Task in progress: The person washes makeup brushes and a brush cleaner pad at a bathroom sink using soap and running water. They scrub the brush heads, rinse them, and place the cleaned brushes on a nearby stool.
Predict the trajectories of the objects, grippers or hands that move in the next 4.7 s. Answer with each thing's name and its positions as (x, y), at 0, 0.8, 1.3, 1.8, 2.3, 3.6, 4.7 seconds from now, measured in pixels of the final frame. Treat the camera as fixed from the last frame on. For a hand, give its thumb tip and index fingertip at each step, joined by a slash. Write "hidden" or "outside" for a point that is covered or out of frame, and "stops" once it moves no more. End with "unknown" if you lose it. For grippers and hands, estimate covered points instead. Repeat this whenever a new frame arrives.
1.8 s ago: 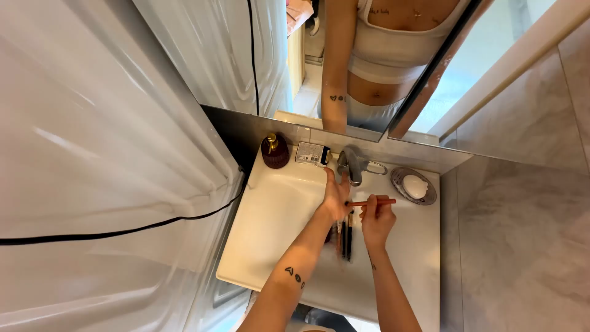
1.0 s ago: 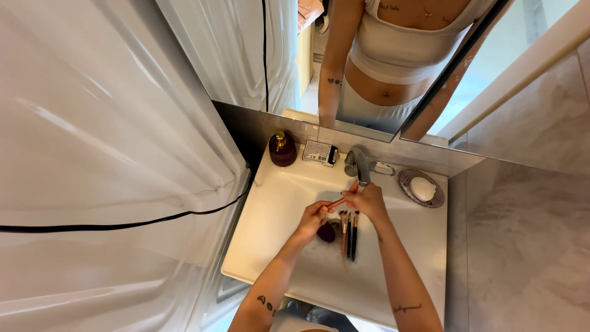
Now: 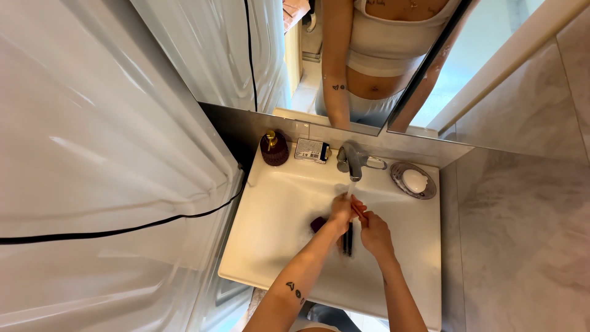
slim orange-red makeup brush: (360, 213) (342, 186) (360, 209) (352, 224) (361, 260) outside outside
left hand: (347, 193)/(356, 197) (330, 182)/(340, 185) (345, 192)/(353, 196) (343, 203)/(352, 212) (320, 219)/(331, 222) outside outside
right hand: (366, 217)/(362, 219) (341, 189)/(342, 188) (363, 211)/(361, 219) (359, 244)/(356, 245) (365, 269)/(367, 263) outside outside

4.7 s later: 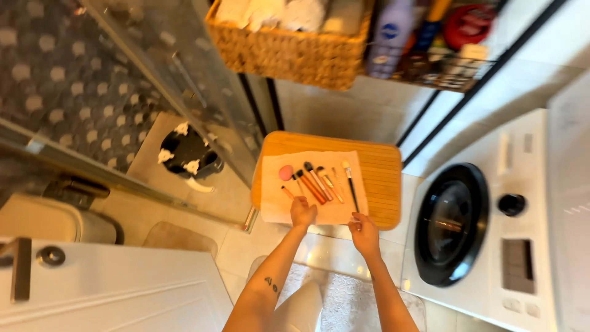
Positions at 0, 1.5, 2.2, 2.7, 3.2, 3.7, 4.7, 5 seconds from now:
left hand: (316, 206)/(306, 200) outside outside outside outside outside outside outside
right hand: (350, 223)/(352, 215) outside outside outside outside outside outside outside

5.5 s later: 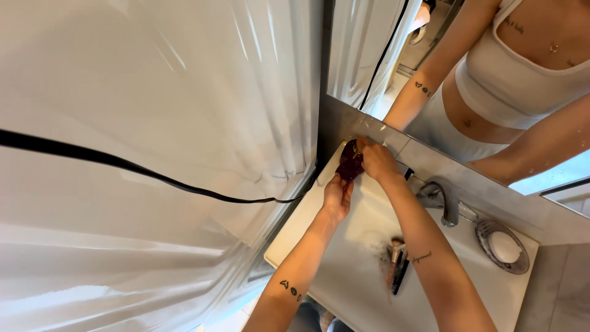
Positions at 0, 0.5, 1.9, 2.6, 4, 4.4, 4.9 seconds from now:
purple brush cleaner pad: (348, 170) (347, 178) (377, 242) (378, 245) (392, 248) stops
thick black makeup brush with gold ferrule: (399, 272) (399, 272) (404, 264) (412, 257) (394, 260) (417, 268) (432, 258)
left hand: (335, 170)/(343, 173) (337, 175)/(343, 180) (372, 238)/(378, 241) (372, 235)/(372, 238) (384, 235)/(381, 241) (386, 233)/(383, 233) (391, 242)/(391, 239)
right hand: (364, 163)/(363, 145) (380, 189)/(373, 168) (392, 254)/(390, 258) (403, 249)/(402, 253) (381, 249)/(380, 247) (413, 255)/(407, 256) (428, 251)/(415, 257)

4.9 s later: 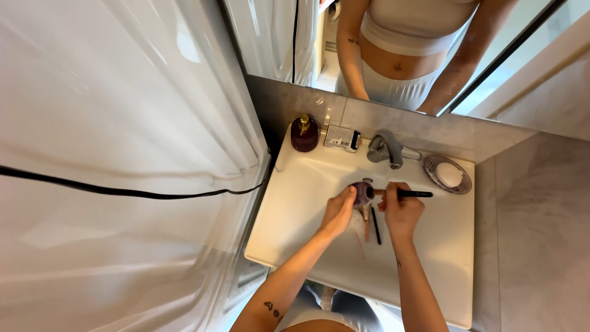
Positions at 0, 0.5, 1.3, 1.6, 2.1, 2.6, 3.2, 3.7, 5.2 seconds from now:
purple brush cleaner pad: (361, 194) (363, 195) (361, 196) (362, 191) (357, 190) (359, 192) (359, 191) (355, 186) (345, 183)
thick black makeup brush with gold ferrule: (399, 193) (398, 195) (386, 196) (376, 212) (386, 198) (392, 195) (381, 200) (387, 207) (362, 201)
left hand: (356, 186)/(359, 186) (351, 181)/(355, 187) (359, 176)/(361, 185) (353, 173)/(356, 185) (346, 175)/(351, 180) (347, 176)/(351, 185) (352, 177)/(356, 184) (337, 172)/(346, 186) (332, 166)/(342, 168)
right hand: (392, 186)/(384, 195) (388, 188)/(382, 193) (373, 187)/(368, 191) (363, 201)/(360, 199) (380, 190)/(374, 201) (387, 184)/(380, 197) (372, 190)/(366, 199) (380, 198)/(376, 194) (349, 186)/(349, 181)

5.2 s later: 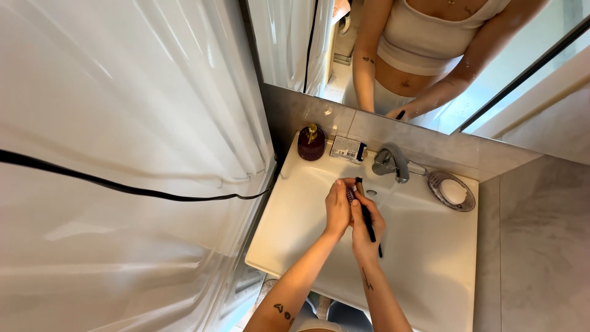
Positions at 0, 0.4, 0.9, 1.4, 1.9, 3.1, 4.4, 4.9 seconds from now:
purple brush cleaner pad: (350, 195) (345, 214) (359, 215) stops
thick black makeup brush with gold ferrule: (366, 214) (360, 221) (348, 234) (354, 222) (377, 235) (366, 230) (395, 215) (392, 226)
left hand: (338, 177)/(347, 179) (334, 199)/(340, 204) (344, 188)/(346, 194) (333, 163)/(344, 177) (368, 178)/(370, 198) (368, 196)/(376, 213) (385, 216)/(379, 239) (389, 225)/(385, 242)
right hand: (354, 198)/(354, 193) (352, 208)/(352, 208) (339, 226)/(338, 221) (359, 229)/(355, 241) (382, 243)/(377, 255) (424, 169)/(413, 173) (426, 194)/(415, 194) (423, 191)/(408, 202)

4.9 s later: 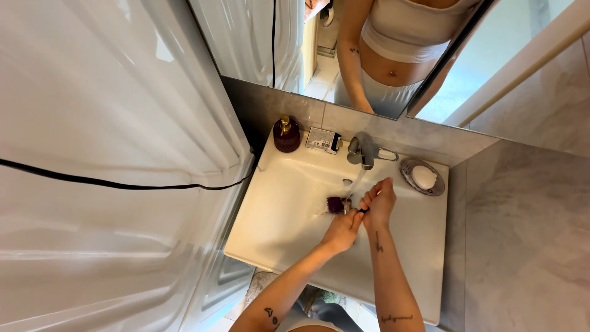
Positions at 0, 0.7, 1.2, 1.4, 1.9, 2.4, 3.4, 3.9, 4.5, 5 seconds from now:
thick black makeup brush with gold ferrule: (363, 211) (353, 207) hidden hidden hidden (327, 194) (355, 205) (359, 182) (358, 171) (362, 169)
left hand: (360, 211)/(358, 227) (348, 208)/(356, 222) (337, 204)/(340, 193) (335, 195)/(342, 204) (314, 161)/(331, 183) (296, 141)/(311, 160) (334, 153)/(345, 165) (352, 171)/(344, 197) (354, 162)/(356, 180) (359, 165)/(365, 176)
right hand: (393, 178)/(378, 188) (371, 178)/(360, 191) (341, 177)/(334, 200) (340, 173)/(332, 197) (334, 188)/(321, 210) (330, 203)/(326, 214) (366, 218)/(358, 227) (360, 173)/(362, 177) (362, 159)/(360, 160) (394, 150)/(390, 150)

